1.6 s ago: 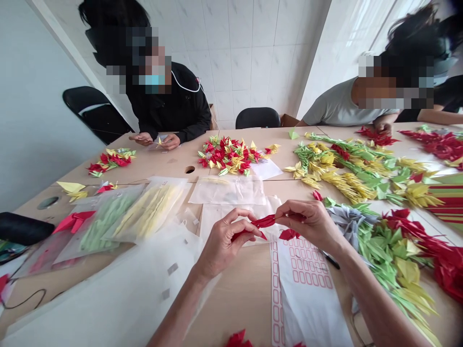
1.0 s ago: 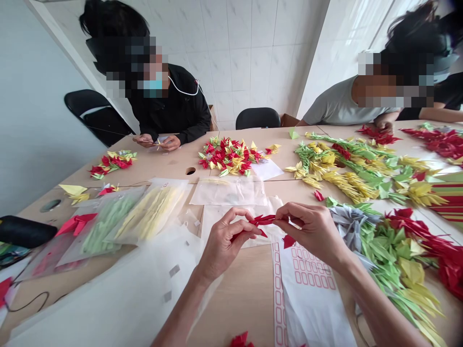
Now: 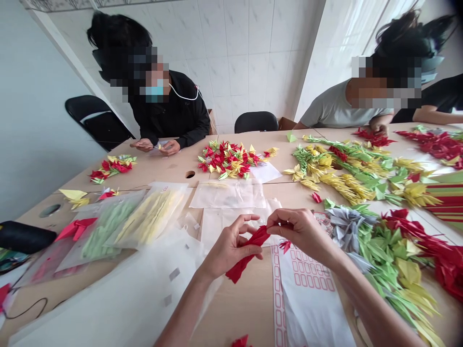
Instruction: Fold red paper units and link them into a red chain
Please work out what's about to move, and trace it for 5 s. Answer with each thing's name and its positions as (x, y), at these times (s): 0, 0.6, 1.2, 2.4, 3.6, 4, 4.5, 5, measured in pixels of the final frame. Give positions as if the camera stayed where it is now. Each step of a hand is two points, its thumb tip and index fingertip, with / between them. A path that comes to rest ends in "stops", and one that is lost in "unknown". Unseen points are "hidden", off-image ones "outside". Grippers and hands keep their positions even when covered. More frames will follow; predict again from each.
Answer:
red paper chain: (246, 255) (242, 259) (238, 264) (226, 262) (225, 262) (228, 263) (226, 261) (238, 256)
folded red paper unit: (285, 247) (284, 246) (277, 248) (258, 241) (253, 238) (257, 236) (258, 234) (261, 232)
folded red paper unit: hidden hidden hidden (269, 231) (278, 231) (276, 236) (272, 243) (274, 240)
left hand: (265, 248)/(260, 221) (265, 247)/(259, 223) (265, 249)/(259, 230) (247, 249)/(249, 230) (250, 242)/(248, 241) (255, 239)/(249, 240) (252, 247)/(247, 244) (262, 256)/(257, 246)
right hand: (269, 227)/(270, 232) (265, 229)/(266, 235) (260, 234)/(261, 240) (268, 238)/(257, 228) (273, 235)/(271, 240) (259, 247)/(249, 223) (259, 231)/(259, 235) (263, 228)/(263, 230)

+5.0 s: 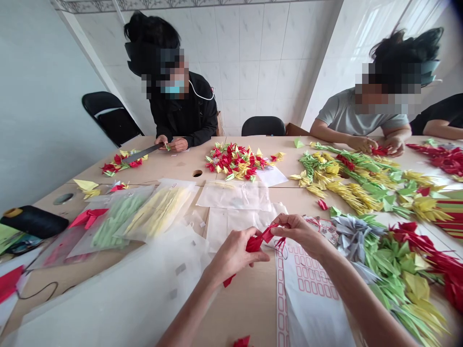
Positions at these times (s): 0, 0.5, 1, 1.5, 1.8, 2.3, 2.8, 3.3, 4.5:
red paper chain: (245, 255) (244, 264) (239, 268) (243, 262) (245, 260) (245, 261) (246, 259) (244, 257) (249, 251)
folded red paper unit: (268, 233) (275, 227) (273, 229) (273, 232) (273, 233) (271, 234) (272, 235) hidden hidden
folded red paper unit: (281, 242) (290, 237) (290, 237) (292, 237) (296, 227) (293, 228) hidden hidden hidden
left hand: (269, 257)/(263, 246) (265, 246)/(268, 238) (266, 247)/(266, 251) (268, 246)/(266, 251) (267, 245)/(265, 253) (268, 246)/(266, 250) (268, 245)/(265, 246) (262, 247)/(261, 244) (261, 249)/(263, 235)
right hand: (271, 229)/(270, 232) (278, 221)/(277, 229) (276, 224)/(277, 228) (275, 227)/(276, 231) (274, 228)/(278, 230) (271, 230)/(276, 234) (270, 235)/(277, 238) (280, 228)/(281, 231) (275, 233)/(274, 233)

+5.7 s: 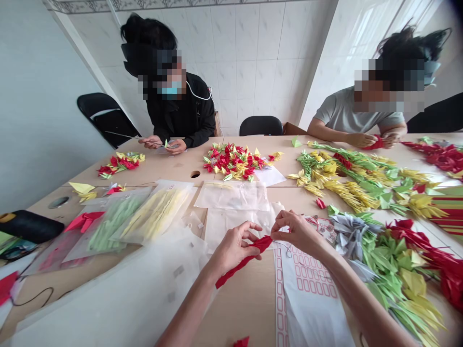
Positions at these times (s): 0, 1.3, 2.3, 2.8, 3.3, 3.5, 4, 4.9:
red paper chain: (245, 260) (238, 257) (242, 237) (224, 250) (222, 257) (222, 259) (223, 261) (241, 262)
folded red paper unit: hidden (283, 233) (283, 237) (255, 224) (252, 227) (253, 228) (254, 228) (271, 218)
left hand: (262, 251)/(262, 233) (255, 248)/(254, 231) (257, 245)/(252, 229) (254, 235)/(247, 219) (252, 231)/(245, 231) (253, 233)/(247, 233) (254, 234)/(248, 234) (261, 238)/(263, 227)
right hand: (271, 235)/(271, 238) (294, 237)/(297, 237) (279, 224)/(279, 230) (263, 209)/(262, 211) (279, 200)/(277, 204) (294, 201)/(294, 203) (257, 244)/(248, 216) (274, 212)/(275, 218)

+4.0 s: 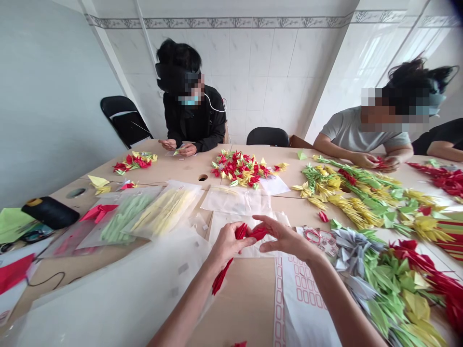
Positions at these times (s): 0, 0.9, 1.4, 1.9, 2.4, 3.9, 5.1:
red paper chain: (227, 261) (245, 263) (242, 271) (243, 269) (244, 264) (244, 262) (243, 272)
folded red paper unit: (259, 232) (276, 224) (274, 226) (272, 230) (271, 230) (266, 232) hidden
left hand: (258, 238)/(252, 238) (266, 241)/(267, 232) (268, 245)/(264, 246) (269, 246)/(266, 248) (269, 247)/(265, 250) (267, 243)/(266, 244) (266, 258)/(267, 249)
right hand: (262, 248)/(253, 221) (279, 218)/(279, 225) (278, 220)/(279, 226) (275, 222)/(276, 226) (274, 221)/(275, 227) (267, 225)/(270, 230) (288, 217)/(288, 221)

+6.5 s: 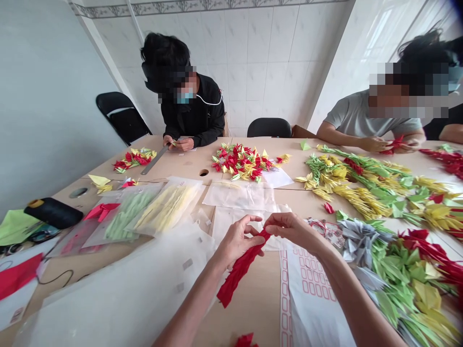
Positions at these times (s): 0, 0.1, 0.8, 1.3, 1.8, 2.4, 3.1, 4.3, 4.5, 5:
red paper chain: (242, 267) (242, 268) (267, 258) (266, 257) (265, 257) (261, 266) (258, 267) (255, 250) (257, 253) (256, 247)
left hand: (268, 239)/(263, 222) (269, 239)/(263, 221) (272, 271)/(273, 256) (270, 270)/(272, 254) (269, 270)/(272, 255) (272, 251)/(270, 249) (271, 251)/(269, 247) (264, 242)/(263, 238) (266, 247)/(265, 242) (264, 236)/(261, 233)
right hand: (265, 230)/(267, 235) (264, 233)/(266, 236) (282, 221)/(281, 225) (281, 221)/(281, 224) (281, 221)/(279, 223) (273, 227)/(272, 229) (270, 229)/(270, 231) (278, 214)/(277, 218) (282, 213)/(279, 217) (272, 223)/(273, 228)

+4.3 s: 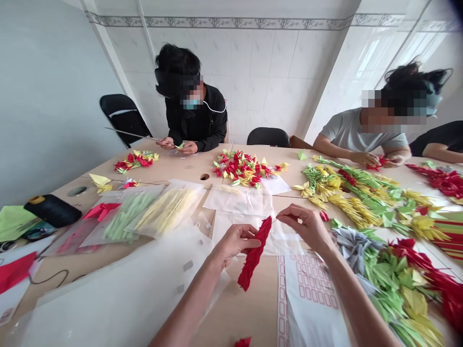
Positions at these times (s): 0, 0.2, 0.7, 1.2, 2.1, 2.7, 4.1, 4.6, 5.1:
red paper chain: (255, 253) (258, 255) (257, 249) (252, 238) (247, 234) (246, 236) (252, 225) (257, 232) (273, 246)
left hand: (264, 245)/(263, 241) (267, 249)/(265, 245) (264, 239)/(261, 236) (252, 221)/(249, 222) (238, 210)/(243, 213) (235, 209)/(243, 206) (260, 232)/(259, 221) (267, 240)/(266, 231) (281, 243)/(284, 248)
right hand: (279, 218)/(277, 222) (282, 217)/(279, 221) (272, 226)/(273, 232) (256, 250)/(255, 263) (256, 259)/(246, 271) (255, 261)/(245, 275) (260, 265)/(260, 279) (264, 262)/(264, 276) (286, 232)/(283, 238)

